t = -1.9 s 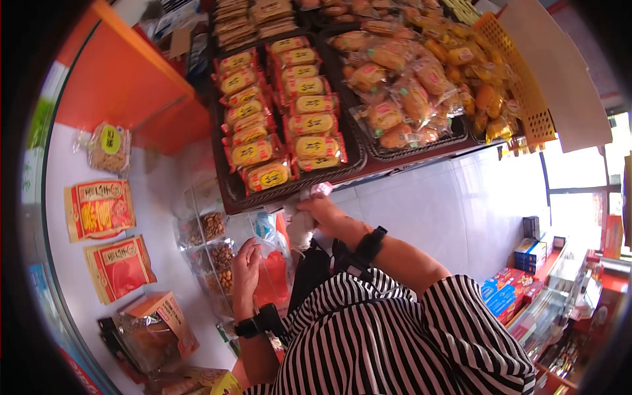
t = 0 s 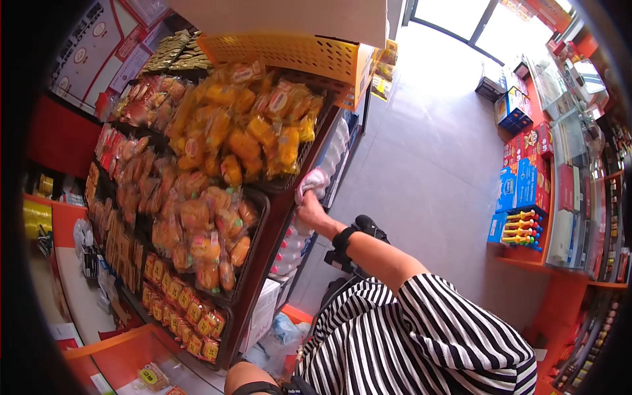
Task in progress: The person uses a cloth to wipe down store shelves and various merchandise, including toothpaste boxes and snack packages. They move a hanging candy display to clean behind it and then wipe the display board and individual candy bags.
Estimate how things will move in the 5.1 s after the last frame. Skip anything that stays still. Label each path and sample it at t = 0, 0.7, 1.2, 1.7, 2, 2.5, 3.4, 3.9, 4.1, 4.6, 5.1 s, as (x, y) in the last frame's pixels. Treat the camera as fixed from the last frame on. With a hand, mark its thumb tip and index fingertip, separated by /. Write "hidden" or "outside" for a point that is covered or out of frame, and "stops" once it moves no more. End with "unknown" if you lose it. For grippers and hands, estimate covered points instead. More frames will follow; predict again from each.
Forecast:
white cloth with pink trim: hidden hidden (345, 134) (373, 82) (374, 85) (378, 75) (369, 96) (363, 108) (368, 106) (329, 165) (304, 273)

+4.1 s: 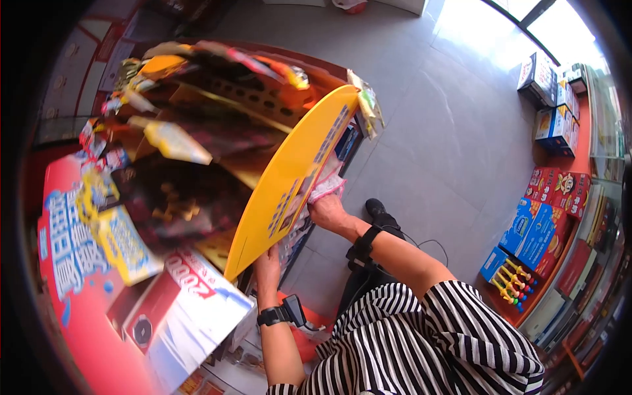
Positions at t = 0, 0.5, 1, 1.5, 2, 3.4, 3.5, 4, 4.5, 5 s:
white cloth with pink trim: (327, 187) (281, 249) (241, 368) (238, 375) (250, 323) (264, 282) (263, 283) (273, 265) (244, 323) (247, 305)
left hand: (272, 242)/(272, 237) (252, 332)/(251, 325) (242, 376)/(237, 371) (223, 383)/(217, 364) (269, 354)/(263, 351) (255, 288)/(250, 285) (254, 291)/(251, 290) (259, 271)/(255, 268) (236, 332)/(237, 331) (239, 308)/(238, 313)
right hand: (311, 205)/(306, 197) (274, 268)/(275, 264) (250, 369)/(236, 365) (250, 379)/(234, 373) (254, 308)/(255, 307) (291, 291)/(292, 283) (296, 289)/(294, 280) (312, 289)/(309, 280) (314, 285)/(310, 277) (297, 301)/(293, 292)

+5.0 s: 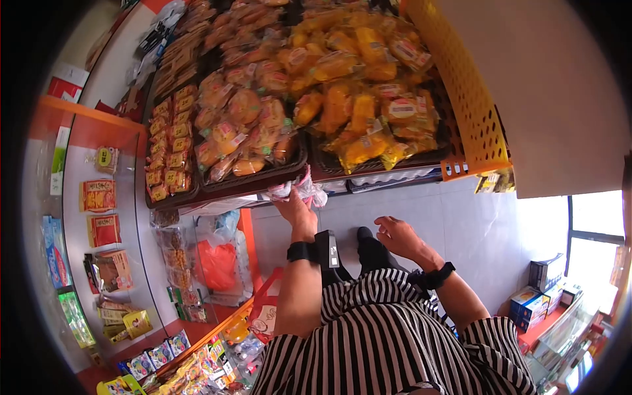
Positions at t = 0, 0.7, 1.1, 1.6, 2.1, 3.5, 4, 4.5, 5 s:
white cloth with pink trim: (299, 191) (214, 205) (187, 212) (159, 215) (173, 215) (174, 214) (161, 230) (170, 217) (171, 217)
left hand: (293, 185)/(272, 188) (208, 200)/(200, 205) (184, 206)/(179, 206) (155, 211)/(158, 211) (165, 211)/(169, 209) (171, 212)/(167, 211) (155, 224)/(157, 224) (166, 211)/(164, 209) (167, 213)/(167, 210)
right hand: (380, 233)/(378, 223) (310, 195)/(312, 181) (309, 191)/(316, 172) (313, 190)/(314, 168) (317, 186)/(319, 167) (312, 187)/(316, 168) (311, 188)/(312, 167) (315, 189)/(315, 169) (310, 188)/(316, 172)

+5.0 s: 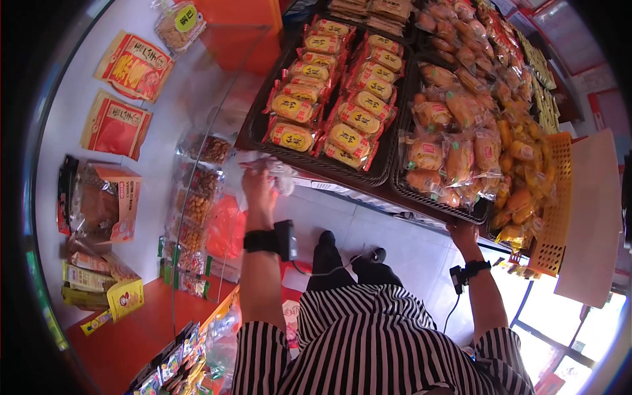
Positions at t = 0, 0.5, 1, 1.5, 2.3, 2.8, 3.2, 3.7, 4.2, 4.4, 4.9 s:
white cloth with pink trim: (272, 172) (294, 182) (392, 209) (396, 207) (420, 216) (460, 240) (432, 224) (477, 258) (484, 248) (491, 255) (512, 303)
left hand: (268, 163)/(265, 157) (290, 173)/(289, 172) (394, 204)/(391, 196) (396, 201)/(394, 197) (432, 205)/(417, 191) (466, 233)/(461, 225) (441, 214)/(432, 201) (481, 252)/(483, 241) (494, 238)/(489, 228) (504, 244)/(501, 233) (514, 302)/(521, 298)
right hand: (447, 225)/(452, 214) (446, 223)/(453, 210) (453, 220)/(459, 208) (465, 291)/(467, 287) (454, 311)/(456, 308) (454, 311)/(454, 308) (453, 310)/(453, 306) (456, 313)/(456, 310) (456, 314)/(456, 312) (458, 315)/(458, 312) (507, 311)/(508, 293)

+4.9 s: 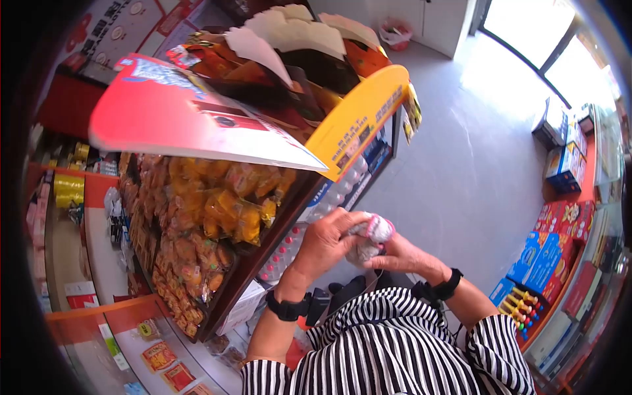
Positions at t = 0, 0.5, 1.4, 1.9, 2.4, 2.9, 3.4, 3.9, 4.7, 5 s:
white cloth with pink trim: (368, 237) (361, 235) (318, 271) (276, 295) (241, 311) (212, 330) (203, 358) (184, 366) (185, 376) (181, 375)
left hand: (362, 239)/(368, 215) outside outside outside outside (172, 338)/(158, 332) (210, 360)/(191, 348) (194, 372)/(187, 364) (179, 377)/(182, 371) (180, 375)/(181, 369)
right hand: (365, 265)/(356, 232) (367, 255)/(361, 229) (328, 289)/(323, 266) (289, 312)/(286, 291) (251, 325)/(249, 307) (219, 340)/(219, 328) (203, 360)/(203, 355) (173, 364)/(170, 355) (177, 375)/(180, 370) (164, 373)/(170, 369)

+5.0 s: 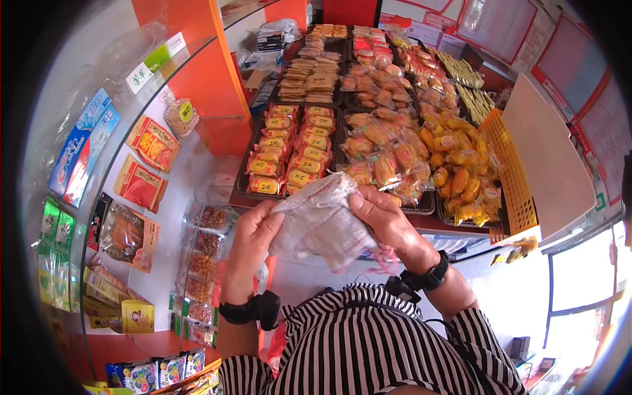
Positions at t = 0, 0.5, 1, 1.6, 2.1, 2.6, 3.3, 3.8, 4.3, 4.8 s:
white cloth with pink trim: (321, 221) (334, 253) (326, 260) (261, 308) (127, 280) (78, 190) (89, 181) (63, 253) hidden hidden
left hand: (282, 215)/(289, 210) (336, 229)/(337, 215) (328, 268)/(313, 250) (261, 320)/(234, 293) (165, 293)/(116, 279) (144, 333)/(111, 320) (119, 345)/(97, 340) (126, 373)/(109, 379) (136, 388)/outside (141, 387)/outside
right hand: (354, 194)/(330, 197) (339, 254)/(322, 225) (330, 243)/(306, 231) (257, 268)/(240, 271) (152, 307)/(116, 252) (83, 187)/(76, 165) (99, 178)/(88, 168) (71, 250)/(61, 246) (85, 343)/(84, 341) unknown

